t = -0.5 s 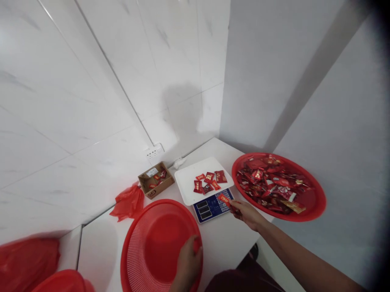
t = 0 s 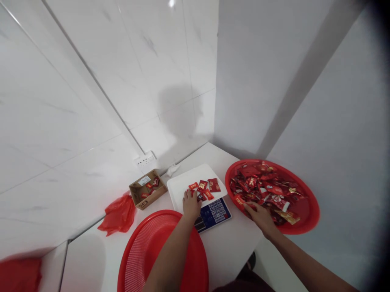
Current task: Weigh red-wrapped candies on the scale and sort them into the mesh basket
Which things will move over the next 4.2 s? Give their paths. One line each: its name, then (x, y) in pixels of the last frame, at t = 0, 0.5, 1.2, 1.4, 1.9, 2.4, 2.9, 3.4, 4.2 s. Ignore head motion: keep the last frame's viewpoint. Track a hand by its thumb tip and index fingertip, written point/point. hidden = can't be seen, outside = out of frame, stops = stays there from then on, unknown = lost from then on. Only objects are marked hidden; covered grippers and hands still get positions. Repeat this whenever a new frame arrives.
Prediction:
small orange-red candy: (240, 200) (240, 201) (239, 201) (240, 201) (241, 201) (241, 203) (241, 202) (238, 198) (195, 188)
bunch of red-wrapped candies: (195, 195) (189, 196) (137, 275) stops
bunch of red-wrapped candies: (208, 187) (208, 187) (208, 187) (208, 187) (208, 185) (208, 184) (182, 190) (160, 250) (149, 254)
left hand: (200, 202)/(198, 192) (191, 199)/(190, 195) (194, 256)/(195, 239) (186, 242)/(185, 229) (219, 191)/(208, 177) (213, 183)/(208, 179) (187, 185)/(182, 186) (171, 250)/(164, 239) (177, 276)/(179, 261)
right hand: (244, 204)/(243, 205) (243, 203)/(244, 205) (244, 203)/(244, 205) (244, 202)/(244, 205) (245, 202)/(244, 205) (245, 202)/(244, 205) (245, 202)/(245, 204) (240, 202)/(241, 203) (205, 205)/(208, 200)

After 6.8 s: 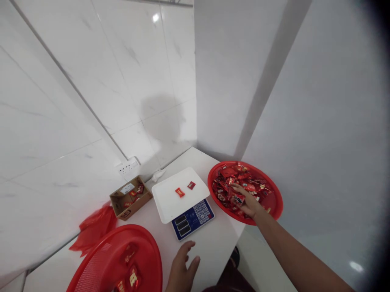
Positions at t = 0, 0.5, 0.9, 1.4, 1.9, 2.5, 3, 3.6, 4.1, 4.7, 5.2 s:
dark red candy with white lettering: hidden (191, 245) (195, 213) (191, 194) stops
red candy packet: hidden (191, 262) (185, 268) (186, 256) (180, 202) stops
red candy with white circle: (237, 199) (182, 251) (176, 257) (180, 266) (181, 261) (188, 272) (187, 272) (184, 186) stops
left hand: (198, 256)/(195, 244) (183, 246)/(185, 241) (176, 256)/(177, 255) (181, 268)/(179, 260) (176, 269)/(173, 267) (179, 266)/(180, 277) (177, 270)/(177, 282) (165, 270)/(168, 266) (166, 269)/(171, 280) (195, 248)/(194, 249) (198, 240)/(196, 241)
right hand: (232, 188)/(232, 185) (186, 251)/(178, 237) (190, 216)/(192, 211) (182, 260)/(183, 267) (184, 216)/(184, 213) (184, 276)/(189, 281) (182, 276)/(186, 280) (186, 214)/(186, 212) (218, 213)/(217, 210) (228, 210)/(228, 201) (235, 206)/(236, 206)

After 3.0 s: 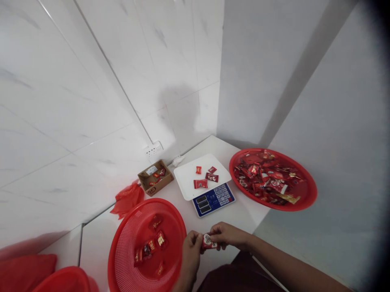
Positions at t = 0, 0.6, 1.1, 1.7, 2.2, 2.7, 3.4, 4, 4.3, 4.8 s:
red candy with white circle: (209, 240) (204, 169) stops
small bright red candy: hidden hidden hidden hidden (251, 191) (235, 202) (221, 201) (201, 171) stops
red candy with gold print: hidden hidden hidden hidden hidden hidden (228, 229) (225, 232) (225, 219) (224, 224)
left hand: (204, 233)/(203, 243) (192, 233)/(193, 231) (193, 232)/(197, 242) (220, 219)/(218, 220) (222, 212)/(220, 215) (239, 199)/(237, 197) (227, 215)/(219, 212) (226, 224)/(215, 213) (225, 224)/(218, 216) (230, 227)/(213, 214)
right hand: (208, 238)/(211, 243) (209, 192)/(209, 191) (242, 194)/(239, 192) (250, 194)/(250, 187) (258, 190)/(260, 191) (249, 199)/(248, 198) (222, 195)/(221, 195) (227, 229)/(225, 227) (227, 223)/(228, 221) (230, 219)/(227, 221)

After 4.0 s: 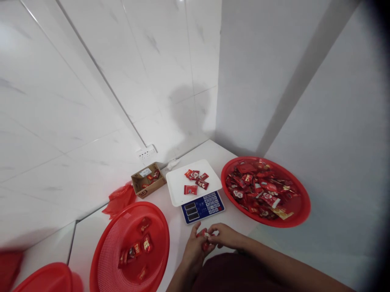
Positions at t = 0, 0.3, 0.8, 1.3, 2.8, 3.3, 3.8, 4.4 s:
red mesh basket: (130, 250) (130, 250) (130, 250) (130, 250) hidden hidden (70, 262) (70, 262)
red mesh basket: (44, 280) (44, 280) (44, 280) (44, 280) (44, 280) (97, 255) (131, 239) (131, 239)
red candy with gold print: (206, 243) (207, 230) (204, 235) (217, 233) (226, 211) (225, 212) (226, 212) (230, 209)
left hand: (207, 235)/(199, 222) (205, 235)/(201, 225) (210, 238)/(197, 223) (194, 232)/(189, 217) unknown
right hand: (208, 240)/(207, 238) (208, 234)/(211, 232) (209, 232)/(208, 232) (216, 230)/(216, 225) (225, 207)/(230, 206) (224, 208)/(227, 206) (225, 208)/(228, 206) (229, 205)/(234, 204)

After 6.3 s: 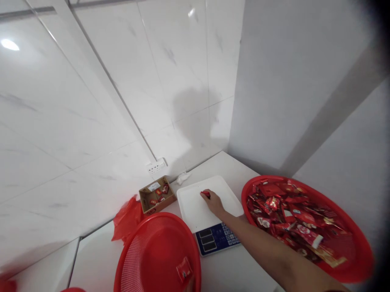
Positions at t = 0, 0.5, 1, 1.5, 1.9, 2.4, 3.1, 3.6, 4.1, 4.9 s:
dark red candy with white lettering: hidden hidden hidden hidden (248, 220) (227, 229) (217, 207) (211, 207) stops
red candy packet with dark label: hidden hidden hidden hidden (251, 240) (216, 249) (206, 248) (215, 243) (201, 213) (201, 213)
small red and white candy: hidden hidden hidden hidden hidden hidden hidden (201, 255) (202, 254) (222, 202)
small dark red candy: hidden hidden hidden hidden hidden hidden hidden (194, 248) (206, 270) (209, 269)
right hand: (201, 194)/(201, 195) (195, 236)/(191, 216) (264, 230)/(262, 211) (278, 218)/(281, 214) (248, 229)/(245, 225) (217, 232)/(209, 225) (216, 210)/(216, 207) (213, 239)/(214, 242) (209, 253)/(207, 256) (216, 266)/(217, 268)

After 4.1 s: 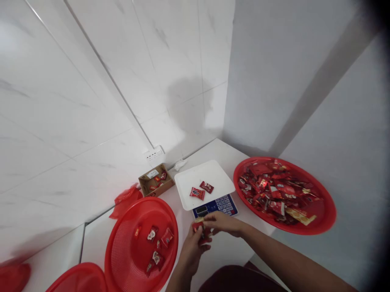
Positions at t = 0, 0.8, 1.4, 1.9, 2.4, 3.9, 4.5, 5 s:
small red and white candy: (199, 225) (215, 182) stops
small dark red candy: (202, 237) (205, 235) (202, 167) stops
red candy with white circle: hidden hidden hidden (267, 201) hidden (212, 172) stops
gold and red snack packet: (301, 216) (301, 216) (301, 216) hidden hidden (208, 240) (211, 235) (199, 178)
left hand: (200, 224)/(201, 221) (214, 237)/(209, 234) (205, 238)/(203, 237) (206, 238)/(204, 237) (206, 238)/(205, 238) (203, 236)/(205, 232) (201, 241)/(202, 241) (199, 246)/(199, 245)
right hand: (204, 221)/(202, 224) (210, 230)/(211, 232) (232, 194)/(230, 187) (275, 207)/(271, 197) unknown

